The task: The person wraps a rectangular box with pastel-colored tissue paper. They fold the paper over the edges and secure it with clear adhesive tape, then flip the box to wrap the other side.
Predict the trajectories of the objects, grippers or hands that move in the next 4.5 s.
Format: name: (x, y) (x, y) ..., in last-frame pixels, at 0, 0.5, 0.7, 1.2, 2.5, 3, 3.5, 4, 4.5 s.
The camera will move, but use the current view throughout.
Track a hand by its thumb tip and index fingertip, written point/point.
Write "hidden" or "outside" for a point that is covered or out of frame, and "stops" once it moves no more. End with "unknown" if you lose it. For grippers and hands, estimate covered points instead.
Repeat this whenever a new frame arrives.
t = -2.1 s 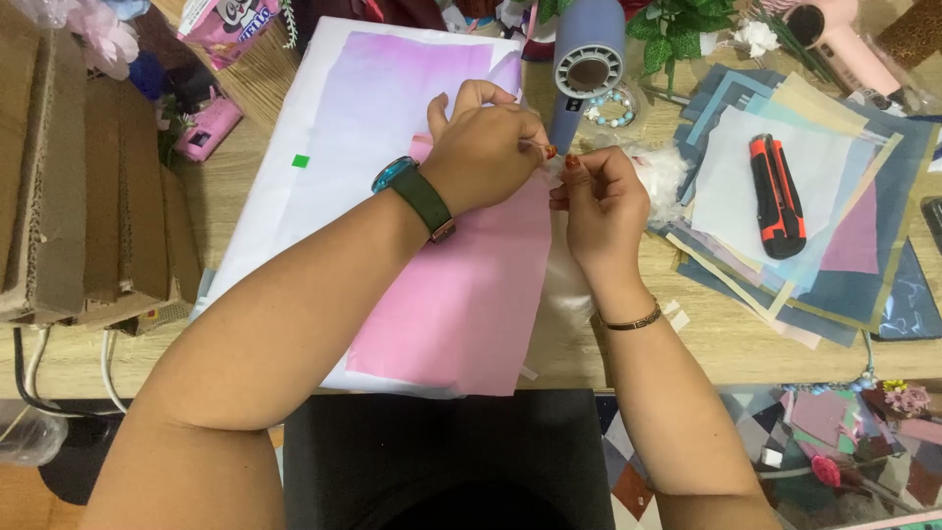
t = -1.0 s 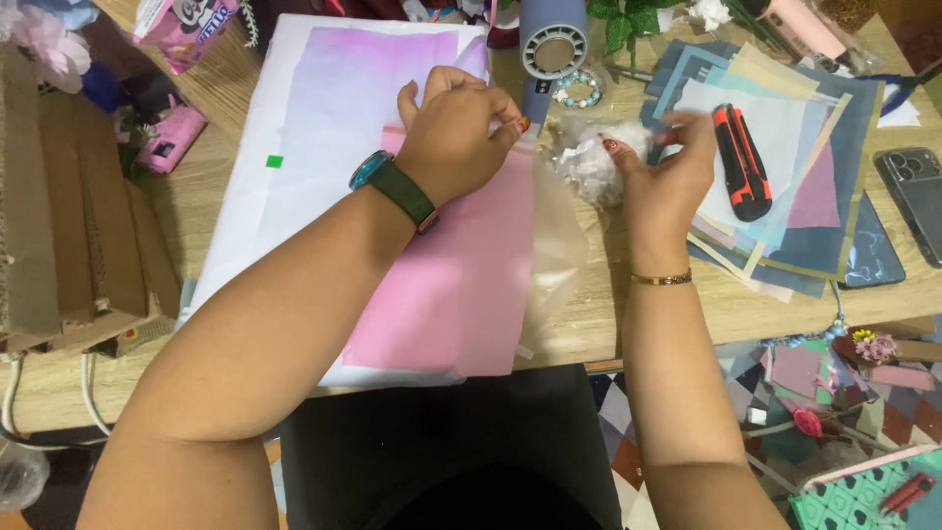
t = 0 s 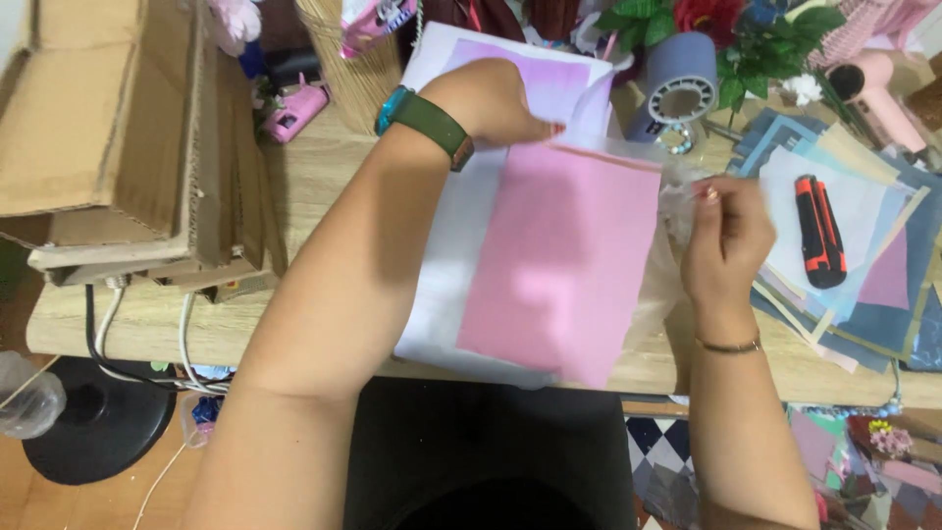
pink paper sheet: (562, 262) (574, 243) (568, 252) (571, 242) (555, 268) (556, 280) (556, 277) (569, 261) (569, 261)
left hand: (562, 130)/(497, 130) (538, 207)/(499, 211) (521, 189)/(462, 179) (502, 176)/(475, 195) (477, 203)/(479, 166) (469, 208)/(465, 179) (443, 246)/(439, 232) (484, 287)/(472, 258) (724, 382)/(694, 347)
right hand: (715, 192)/(699, 191) (637, 224)/(611, 214) (603, 237)/(637, 283) (595, 222)/(590, 232) (524, 226)/(496, 195) (528, 235)/(505, 202) (528, 238)/(504, 198) (568, 260)/(550, 218) (704, 357)/(723, 363)

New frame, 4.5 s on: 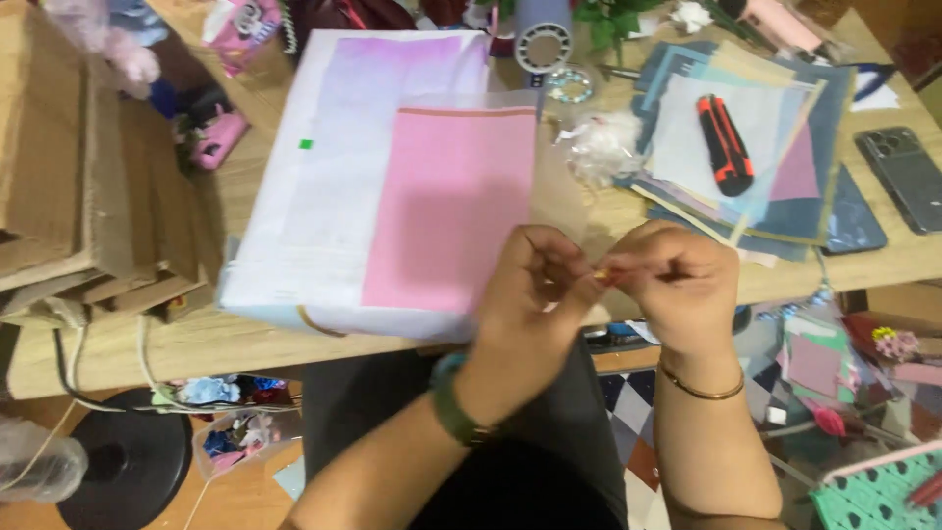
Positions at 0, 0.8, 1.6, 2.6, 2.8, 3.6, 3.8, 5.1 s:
pink paper sheet: (453, 206) (453, 206) (453, 206) (455, 219) (455, 216) (449, 210) (433, 217) (436, 241)
left hand: (603, 279)/(573, 254) (615, 127)/(605, 128) (428, 220)/(426, 205) (353, 266)/(373, 266) (349, 279)/(366, 278) (365, 273)/(356, 279) (349, 276)/(363, 281) (374, 298)/(371, 277)
right hand: (604, 269)/(614, 267) (629, 141)/(650, 126) (592, 223)/(579, 263) (521, 218)/(515, 207) (515, 226)/(516, 208) (518, 229)/(522, 219) (544, 221)/(566, 187) (397, 255)/(400, 255)

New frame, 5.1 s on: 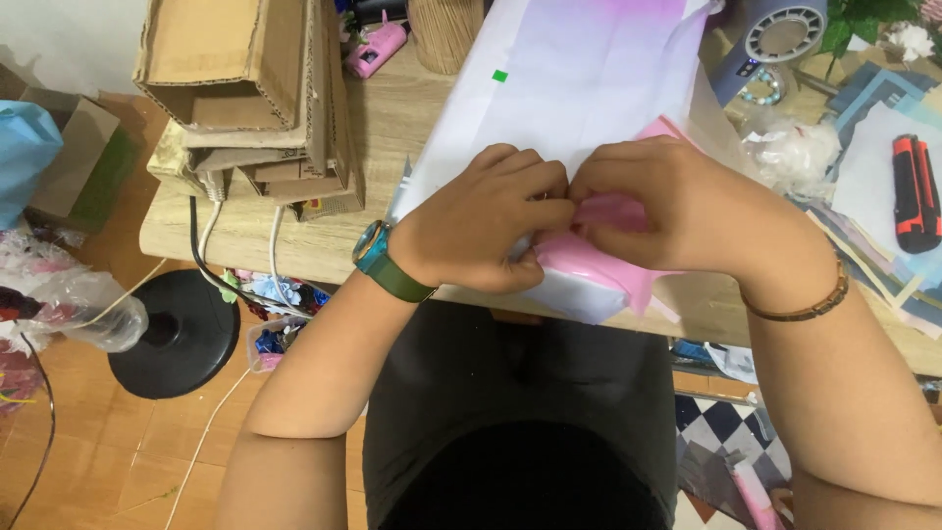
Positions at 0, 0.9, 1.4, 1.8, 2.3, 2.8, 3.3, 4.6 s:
pink paper sheet: (618, 221) (618, 224) (636, 263) (630, 241) (627, 247) (649, 189) stops
left hand: (536, 261)/(540, 239) (539, 230)/(531, 227) (533, 256)/(524, 248) (548, 282)/(533, 274) (563, 352)/(540, 343) (662, 296)/(658, 291) (907, 389)/(879, 316) (862, 346)/(854, 302)
right hand: (583, 225)/(583, 225) (582, 251)/(574, 246) (575, 238)/(566, 225) (568, 210)/(562, 208) (565, 224)/(546, 160) (725, 312)/(732, 245) outside (823, 194)/(820, 184)

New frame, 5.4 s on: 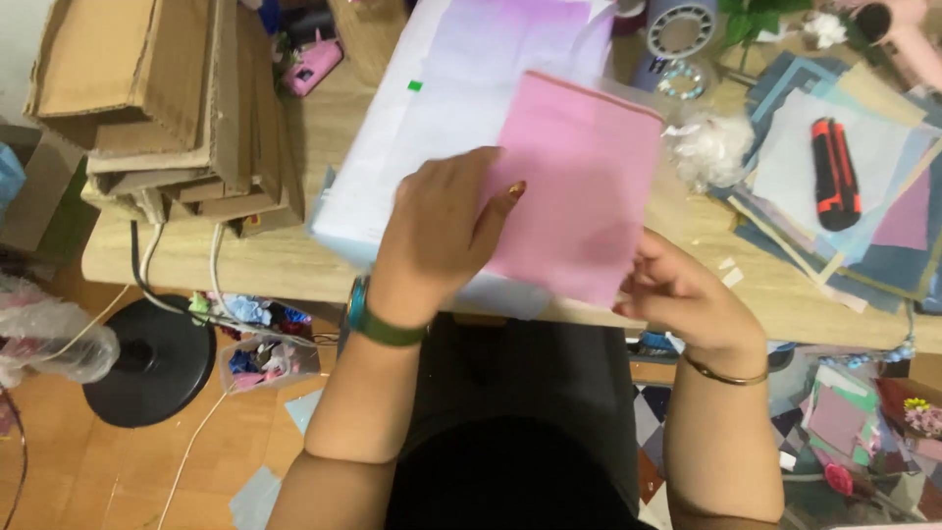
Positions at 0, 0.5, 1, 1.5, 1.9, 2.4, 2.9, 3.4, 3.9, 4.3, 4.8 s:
pink paper sheet: (571, 188) (585, 226) (563, 237) (557, 250) (558, 251) (563, 266) (590, 231) (523, 142) (517, 151) (514, 161) (526, 156)
left hand: (510, 191)/(499, 158) (496, 229)/(493, 177) (503, 284)/(502, 236) (462, 229)/(481, 214) (456, 225)/(482, 224) (462, 229)/(487, 244) (512, 279)/(510, 262) (477, 203)/(446, 154) (489, 216)/(504, 194) (496, 231)/(513, 200) (533, 228)/(554, 190)
right hand: (621, 304)/(592, 251) (581, 261)/(584, 235) (500, 313)/(532, 257) (476, 297)/(516, 256) (521, 312)/(535, 251) (563, 312)/(556, 256) (544, 311)/(537, 284) (572, 200)/(597, 118) (582, 180)/(630, 118) (527, 233)/(528, 221) (556, 215)/(555, 211)

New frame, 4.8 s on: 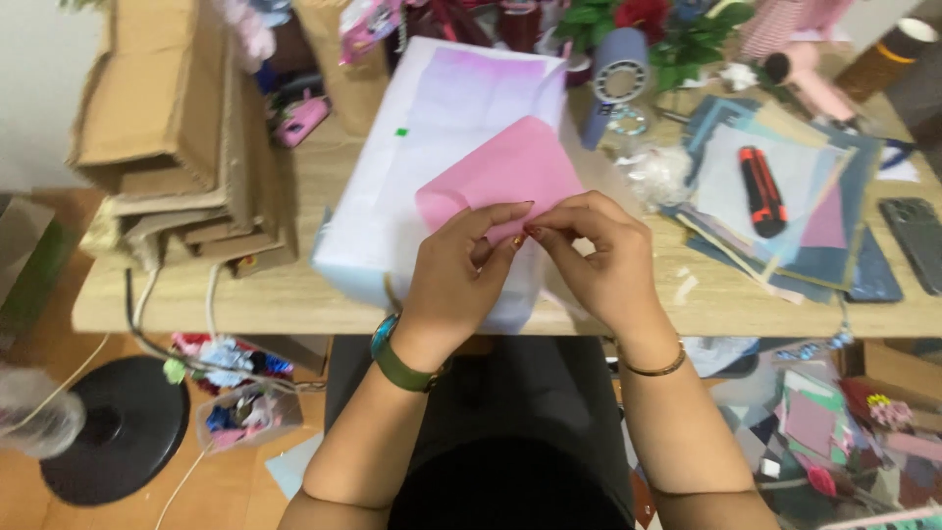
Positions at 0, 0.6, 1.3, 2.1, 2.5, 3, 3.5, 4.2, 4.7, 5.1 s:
pink paper sheet: (500, 177) (551, 176) (529, 156) (575, 159) (670, 210) (707, 213) (718, 243) (846, 192) (778, 158) (772, 169)
red and black utility knife: (762, 191) (762, 191) (762, 191) (762, 191) (762, 191) (762, 191) (762, 191) hidden hidden (816, 193)
left hand: (512, 234)/(527, 202) (565, 235)/(581, 200) (544, 214)/(538, 147) (571, 220)/(576, 152) (627, 279)/(678, 223) (678, 272)/(683, 200) (731, 263)/(726, 237) (824, 181)/(780, 110) (750, 196)/(742, 193) (735, 223)/(728, 194)
right hand: (531, 224)/(529, 220) (609, 209)/(602, 213) (727, 164)/(724, 163) (652, 203)/(667, 178) (683, 229)/(685, 194) (827, 224)/(782, 211) (755, 252)/(753, 242) (833, 199)/(903, 155) (786, 231)/(780, 205) (810, 210)/(837, 186)

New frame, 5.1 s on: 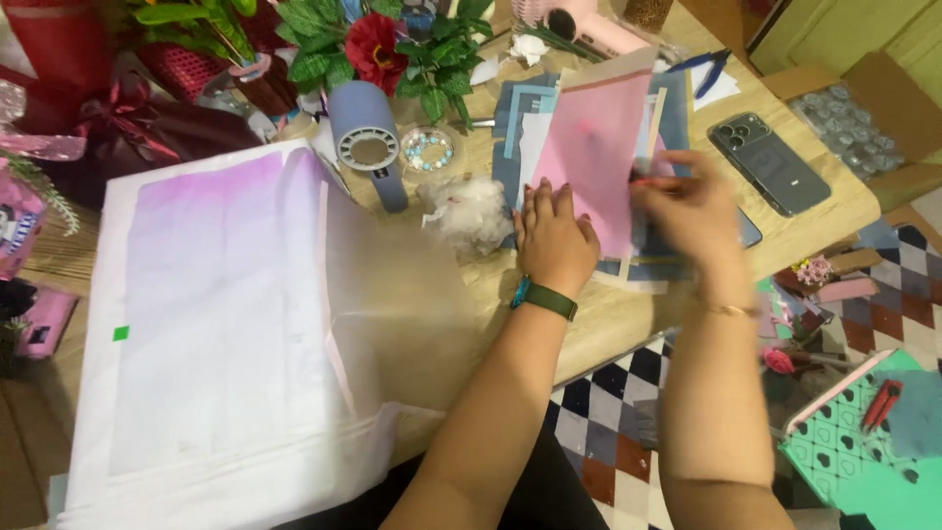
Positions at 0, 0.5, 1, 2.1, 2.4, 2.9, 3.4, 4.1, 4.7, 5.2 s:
pink paper sheet: (596, 155) (603, 160) (581, 191) stops
red and black utility knife: (642, 177) (590, 173) (580, 190) stops
translucent sheet with pale pink border: (397, 302) (397, 302) (397, 302) (397, 302) (370, 321) (380, 314) (387, 306) (406, 285) (427, 420) (339, 472)
left hand: (585, 223)/(568, 192) (599, 210)/(581, 170) (405, 361)/(349, 304) (336, 407)/(263, 380) (335, 408)/(254, 380) (335, 413)/(273, 382) (333, 417)/(284, 397) (335, 412)/(281, 391) (262, 455)/(178, 367) (190, 457)/(129, 404)
right hand: (643, 196)/(659, 160) (599, 208)/(601, 190) (473, 363)/(488, 372) (354, 357)/(349, 309) (332, 329)/(356, 357) (349, 323)/(361, 335) (367, 318)/(375, 323) (395, 288)/(415, 288) (394, 385)/(384, 383) (370, 347)/(328, 346)

